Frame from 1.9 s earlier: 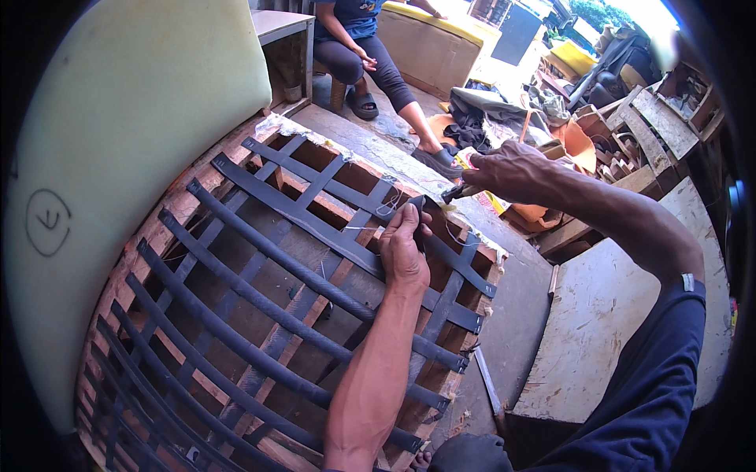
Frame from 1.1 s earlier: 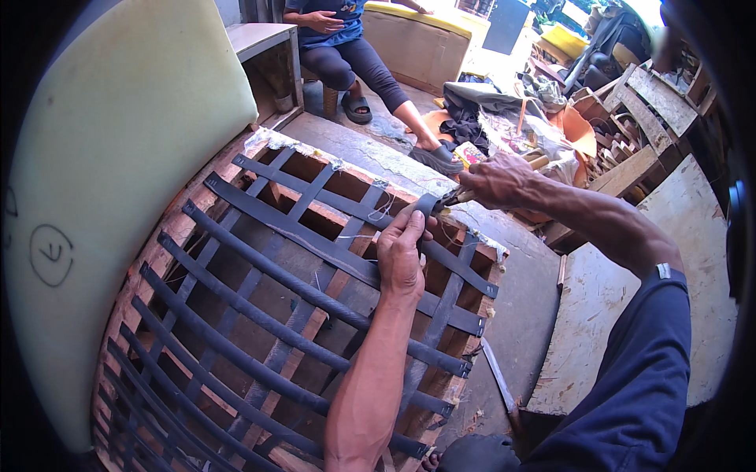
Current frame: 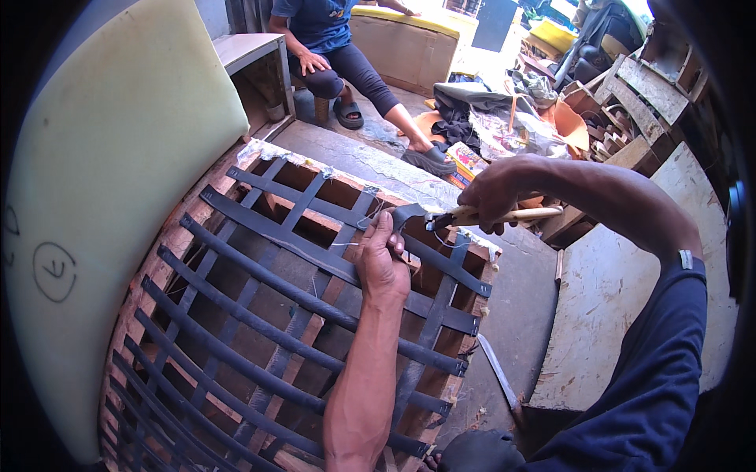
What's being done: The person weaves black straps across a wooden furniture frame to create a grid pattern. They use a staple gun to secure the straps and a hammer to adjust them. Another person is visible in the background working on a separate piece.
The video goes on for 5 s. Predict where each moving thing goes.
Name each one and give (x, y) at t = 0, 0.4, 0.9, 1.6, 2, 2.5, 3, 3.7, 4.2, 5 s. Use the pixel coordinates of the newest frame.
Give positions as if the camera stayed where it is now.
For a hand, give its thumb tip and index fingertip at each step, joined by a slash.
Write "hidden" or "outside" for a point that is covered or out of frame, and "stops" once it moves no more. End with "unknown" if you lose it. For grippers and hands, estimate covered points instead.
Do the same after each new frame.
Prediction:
long-handled pincers: (478, 216) (469, 222) (472, 209) (451, 214) (466, 212) (480, 198) (457, 213) (455, 218) (479, 252) (453, 216)
long black rubber strap: (404, 216) (408, 220) (424, 229) (441, 235) (435, 222) (426, 221) (438, 222) (430, 226) (421, 235) (439, 239)
left hand: (382, 211)/(388, 212) (390, 211)/(396, 211) (413, 216)/(423, 216) (465, 244)/(454, 259) (454, 236)/(447, 249) (431, 226)/(436, 245) (464, 241)/(453, 256) (439, 237)/(431, 251) (407, 223)/(415, 249) (454, 245)/(443, 257)
right hand: (490, 228)/(480, 220) (459, 226)/(469, 237) (458, 221)/(479, 220) (457, 224)/(468, 213) (464, 230)/(470, 224) (465, 217)/(479, 224) (466, 230)/(463, 225) (479, 226)/(479, 218) (477, 254)/(473, 245) (457, 219)/(457, 208)

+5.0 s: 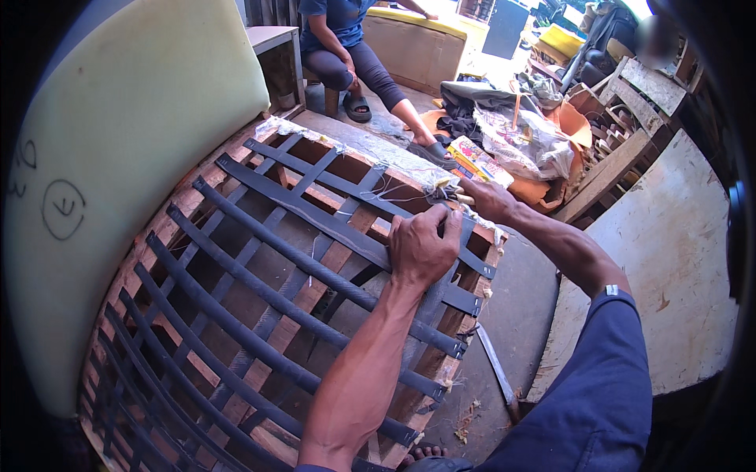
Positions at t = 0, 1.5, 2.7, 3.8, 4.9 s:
long-handled pincers: (455, 194) (455, 168) (501, 311) (496, 327) (496, 327)
long black rubber strap: (439, 208) (407, 192) (194, 422) outside outside
left hand: (453, 213)/(443, 226) (398, 163)/(413, 173) unknown
right hand: (459, 201)/(460, 191) (472, 171)/(473, 170) (480, 341)/(486, 327) (463, 408)/(456, 407) outside

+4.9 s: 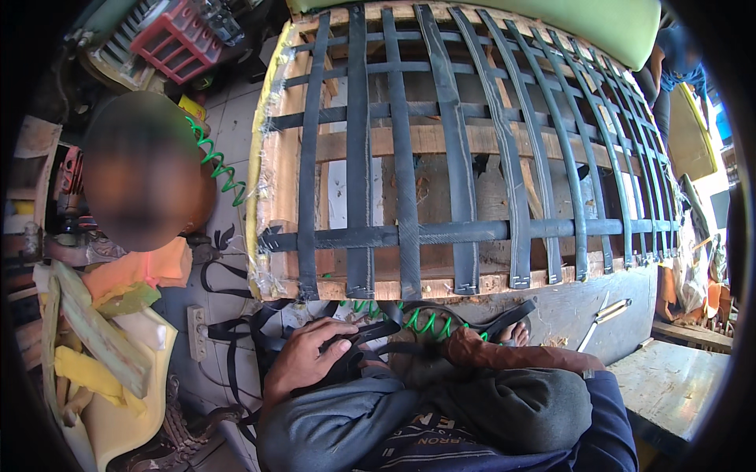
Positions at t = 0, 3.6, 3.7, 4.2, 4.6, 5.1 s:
long black rubber strap: (360, 335) (366, 179) (366, 178) (454, 157) (322, 174) (504, 166)
green coiled air hose: (425, 321) (438, 335) stops
left hand: (345, 343)/(349, 330) (345, 187)/(337, 182) (344, 181)/(339, 177) (466, 154)/(461, 120) (430, 185)/(427, 182) (395, 131)/(397, 108)
right hand: (441, 378)/(430, 371) (381, 199)/(375, 195) (382, 202)/(373, 200) (498, 171)/(484, 157) (469, 196)/(457, 175) (562, 171)/(559, 171)

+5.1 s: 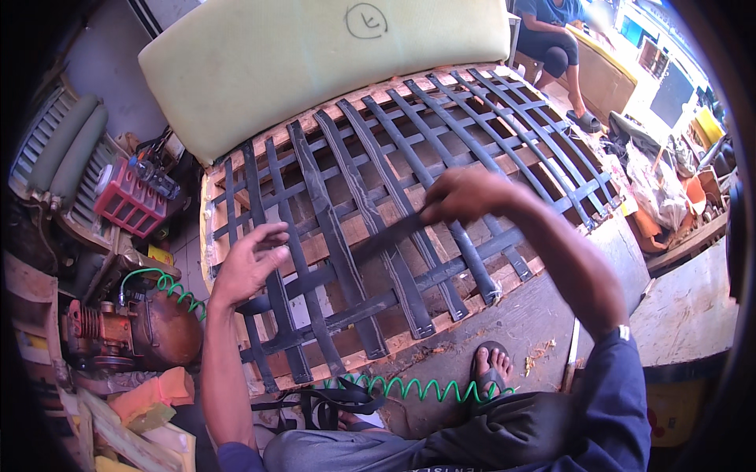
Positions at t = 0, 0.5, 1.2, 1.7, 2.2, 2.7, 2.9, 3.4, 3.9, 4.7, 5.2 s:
long black rubber strap: (380, 242) (396, 234) (473, 206) (412, 237) (468, 210) (525, 178) (558, 139) (475, 207) (516, 178) (540, 176) (527, 180)
left hand: (286, 255)/(286, 234) (389, 230)/(378, 226) (403, 212)/(395, 193) (456, 211)/(434, 212) (465, 211)/(451, 206) (480, 185)/(468, 173) (567, 152)/(554, 140) (503, 183)/(491, 183) (506, 155)/(498, 153) (533, 172)/(528, 170) (524, 166)/(519, 144)
right hand: (429, 219)/(436, 216) (445, 199)/(437, 197) (528, 188)/(532, 190) (504, 205)/(490, 195) (493, 216)/(490, 216) (594, 152)/(594, 153) (571, 140)/(564, 133) (526, 186)/(507, 175) (554, 176)/(549, 176) (566, 176)/(549, 169) (568, 172)/(556, 158)

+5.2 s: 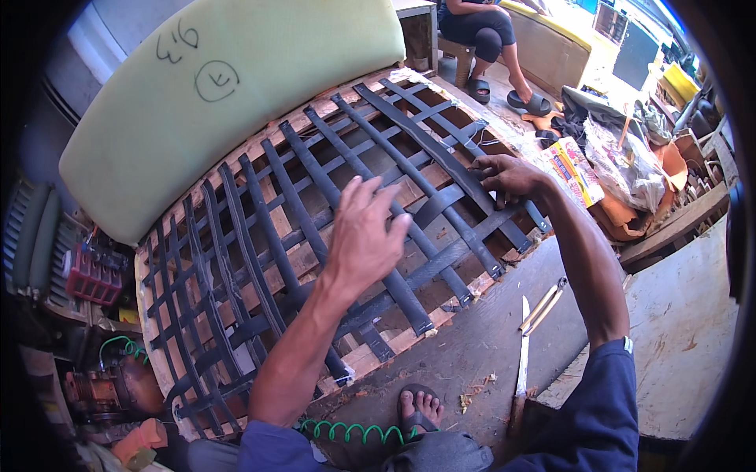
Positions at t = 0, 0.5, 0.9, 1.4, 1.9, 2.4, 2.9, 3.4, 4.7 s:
long black rubber strap: (435, 206) (406, 230) (394, 237) (397, 230) (422, 211) (456, 196) (506, 165) stops
left hand: (396, 209)/(388, 181) (261, 306)/(257, 303) (313, 284)/(304, 270) (329, 286)/(316, 284) (401, 244)/(381, 234) (445, 213)/(427, 190) (506, 159)/(491, 167) (503, 150)/(488, 165) (500, 155)/(489, 165)
right hand: (486, 187)/(472, 170) (479, 166)/(484, 178) (493, 156)/(499, 160) (496, 159)/(500, 162) (502, 156)/(509, 156) (513, 145)/(520, 150) (511, 150)/(517, 153) (512, 367)/(515, 366) (463, 471)/(473, 466)

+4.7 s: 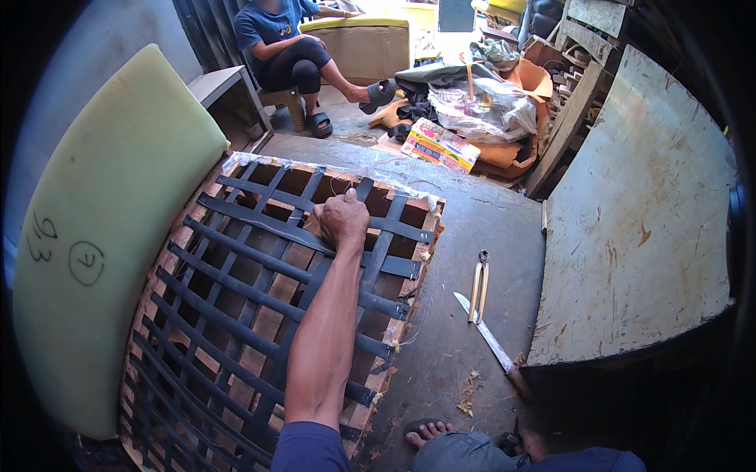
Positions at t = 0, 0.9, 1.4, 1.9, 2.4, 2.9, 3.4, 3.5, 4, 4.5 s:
long black rubber strap: (363, 190) (299, 343) (306, 316) (314, 299) (368, 191) stops
blue pneumatic staple gun: (510, 442) hidden hidden (503, 431) (503, 431) (503, 431) (504, 436) (500, 437) (500, 427) (463, 333)
green coiled air hose: outside outside outside outside outside outside outside outside (429, 451) (413, 443)
left hand: (354, 190)/(350, 203) (353, 184)/(356, 194) (268, 422)/(261, 422) (262, 394)/(253, 397) (369, 196)/(358, 200) (356, 187)/(345, 192) (351, 187)/(340, 194) (356, 189)/(346, 196) stops
right hand: (516, 448)/(521, 438) (361, 178)/(367, 175) (363, 183)/(374, 170) (369, 173)/(379, 167) (367, 184)/(372, 173) (486, 304)/(484, 296) (496, 459)/(500, 444) (496, 457)/(500, 444) (494, 446)/(500, 434) (469, 364)/(457, 356)

